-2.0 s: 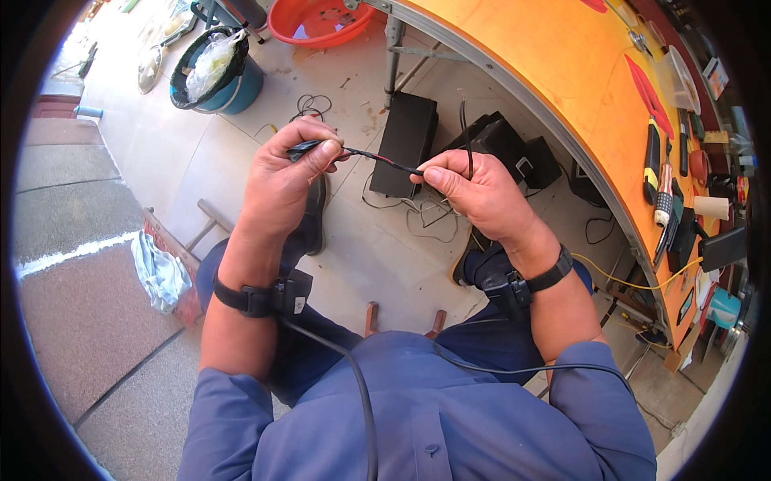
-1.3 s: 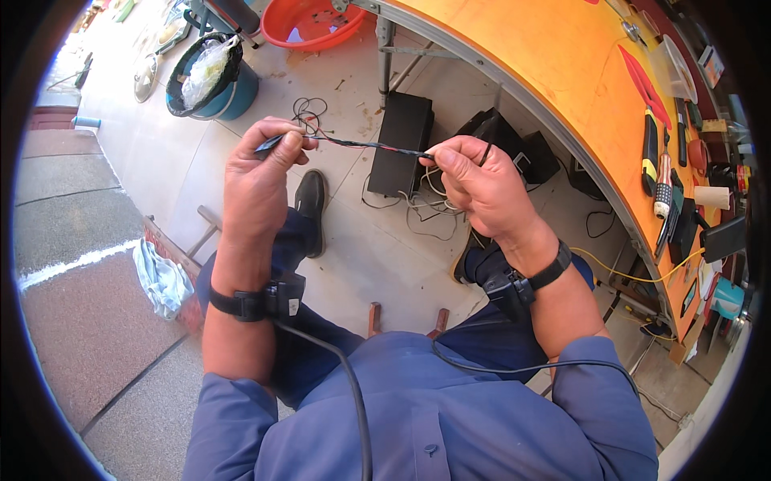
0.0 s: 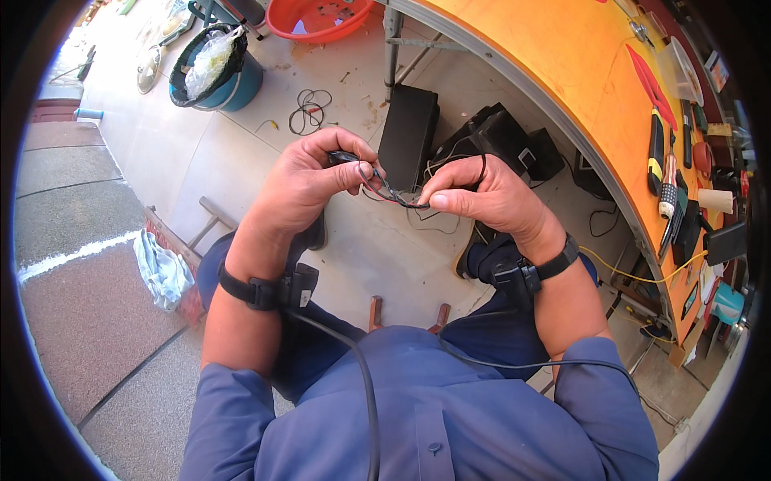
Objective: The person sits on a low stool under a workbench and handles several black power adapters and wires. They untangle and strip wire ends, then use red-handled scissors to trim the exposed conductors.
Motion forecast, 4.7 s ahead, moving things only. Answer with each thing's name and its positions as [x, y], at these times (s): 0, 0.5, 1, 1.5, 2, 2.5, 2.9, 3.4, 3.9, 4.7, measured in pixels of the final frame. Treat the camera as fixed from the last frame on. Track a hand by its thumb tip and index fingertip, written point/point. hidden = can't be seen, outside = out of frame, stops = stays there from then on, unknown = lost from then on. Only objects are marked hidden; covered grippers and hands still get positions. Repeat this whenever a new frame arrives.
black cable with thin yellowish wires: [429, 204] [430, 171] [441, 143] [434, 149] [423, 181] [428, 167] [450, 140] [426, 200] [440, 151] [422, 169]
strip of black electrical tape: [346, 159] [353, 161] [355, 141] [357, 125] [344, 134] [366, 181] [360, 165] [330, 141] [329, 170] [408, 171]
short red and black wire: [376, 196] [389, 171] [406, 152] [382, 150] [365, 181] [399, 169] [426, 93] [355, 208] [399, 108] [372, 140]
left hand: [367, 168]/[368, 155] [365, 170]/[368, 161] [379, 182]/[389, 178] [386, 159]/[392, 141] [365, 151]/[376, 146] [382, 187]/[387, 177] [374, 168]/[375, 158] [345, 147]/[347, 136] [352, 180]/[352, 171] [405, 173]/[403, 168]
right hand: [433, 204]/[423, 203] [433, 172]/[436, 175] [443, 144]/[443, 152] [439, 146]/[429, 152] [424, 180]/[423, 184] [430, 170]/[432, 170] [459, 128]/[439, 133] [430, 195]/[406, 189] [446, 143]/[432, 144] [427, 161]/[416, 165]

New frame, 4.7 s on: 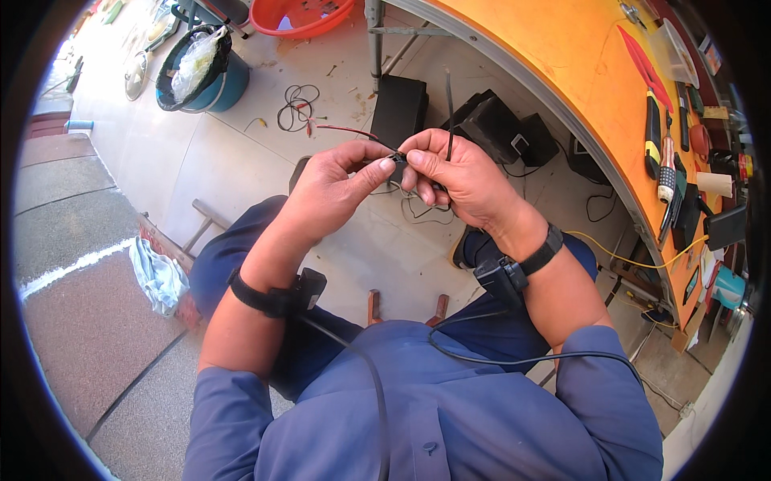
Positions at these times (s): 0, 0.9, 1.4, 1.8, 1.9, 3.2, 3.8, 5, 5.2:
black cable with thin yellowish wires: [410, 159] [408, 161] [407, 161] [408, 158] [408, 159] [412, 169] [411, 186] [408, 158] [404, 158]
strip of black electrical tape: [395, 162] [397, 159] [395, 159] [394, 158] [394, 158] [382, 153] [339, 171] [285, 163] [285, 163]
short red and black wire: [357, 132] [353, 129] [356, 134] [341, 144] [340, 145] [340, 148] [383, 191] [350, 115] [345, 116]
left hand: [392, 165]/[391, 160] [387, 157]/[390, 157] [387, 160]/[389, 155] [384, 159]/[385, 153] [384, 158]/[386, 153] [368, 148]/[370, 145] [360, 186]/[362, 179] [369, 135]/[381, 135] [367, 137]/[373, 144]
right hand: [414, 151]/[403, 155] [406, 163]/[412, 163] [407, 161]/[409, 168] [412, 152]/[407, 171] [413, 151]/[407, 173] [413, 153]/[406, 184] [406, 183]/[415, 197] [416, 152]/[402, 176] [410, 155]/[401, 166]

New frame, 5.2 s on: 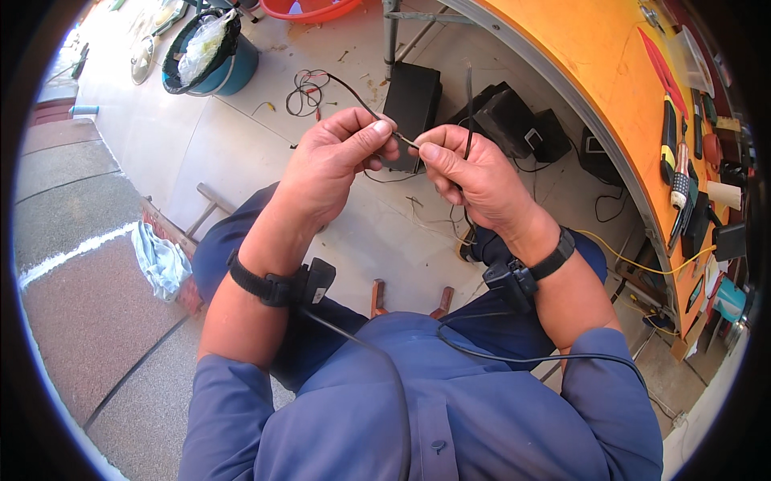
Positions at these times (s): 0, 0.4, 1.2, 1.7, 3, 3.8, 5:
short red and black wire: [359, 100] [359, 101] [358, 103] [359, 104] [362, 109] [367, 114] [381, 108]
left hand: [382, 123]/[388, 131] [383, 122]/[387, 135] [382, 123]/[387, 134] [382, 125]/[388, 136] [394, 143]/[402, 138] [407, 156]/[404, 153] [402, 159]/[397, 160]
right hand: [426, 143]/[416, 154] [426, 142]/[420, 147] [430, 139]/[419, 157] [430, 137]/[421, 159] [426, 142]/[415, 160] [417, 156]/[418, 159] [420, 152]/[417, 154]

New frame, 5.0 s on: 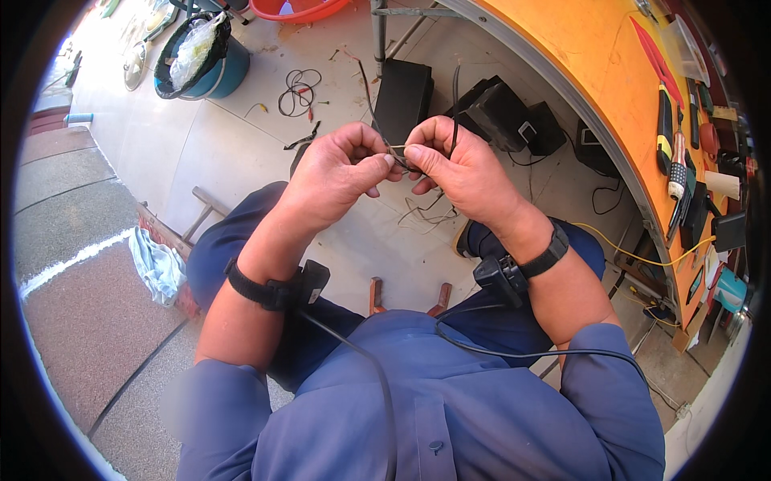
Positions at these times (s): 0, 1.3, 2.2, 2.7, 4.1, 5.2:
short red and black wire: [370, 106] [380, 109] [368, 110] [351, 110] [354, 108] [341, 111]
left hand: [392, 156]/[388, 157] [388, 149]/[391, 145] [376, 136]/[384, 136] [378, 135]/[384, 133] [388, 145]/[392, 138] [340, 106]/[348, 112]
right hand: [410, 149]/[408, 151] [409, 152]/[403, 154] [405, 155]/[400, 165] [414, 147]/[402, 159] [412, 149]/[406, 157] [402, 145]/[397, 164]

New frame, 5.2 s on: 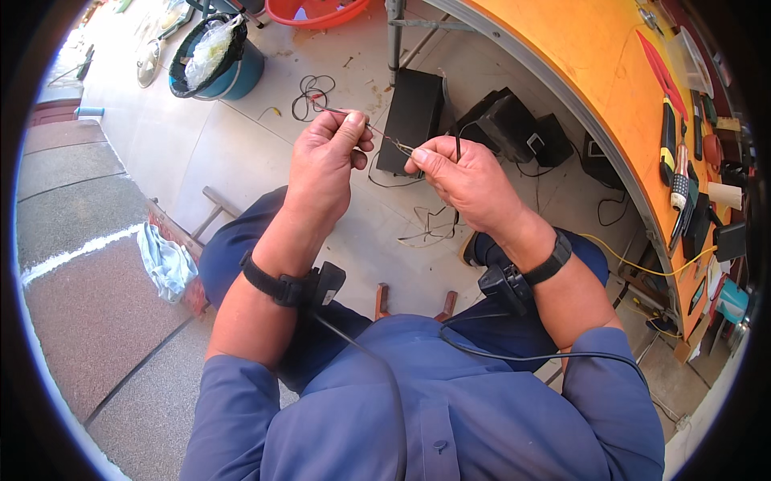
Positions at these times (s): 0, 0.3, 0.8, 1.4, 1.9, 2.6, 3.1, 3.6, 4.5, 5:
black cable with thin yellowish wires: [412, 152] [419, 152] [415, 154] [438, 155] [426, 158] [425, 150] [426, 147] [432, 145] [428, 148] [423, 153]
left hand: [357, 113]/[364, 119] [375, 123]/[381, 129] [368, 120]/[377, 125] [306, 95]/[318, 104] [418, 159]/[417, 159] [409, 158]/[410, 153] [413, 158]/[413, 159] [407, 154]/[407, 152] [415, 159]/[408, 152] [417, 158]/[408, 155]
right hand: [416, 153]/[410, 172] [422, 151]/[415, 169] [419, 157]/[414, 172] [444, 154]/[431, 164] [433, 156]/[431, 165] [431, 147]/[430, 157] [433, 144]/[430, 151] [442, 136]/[436, 144] [434, 146]/[435, 145] [430, 149]/[424, 150]

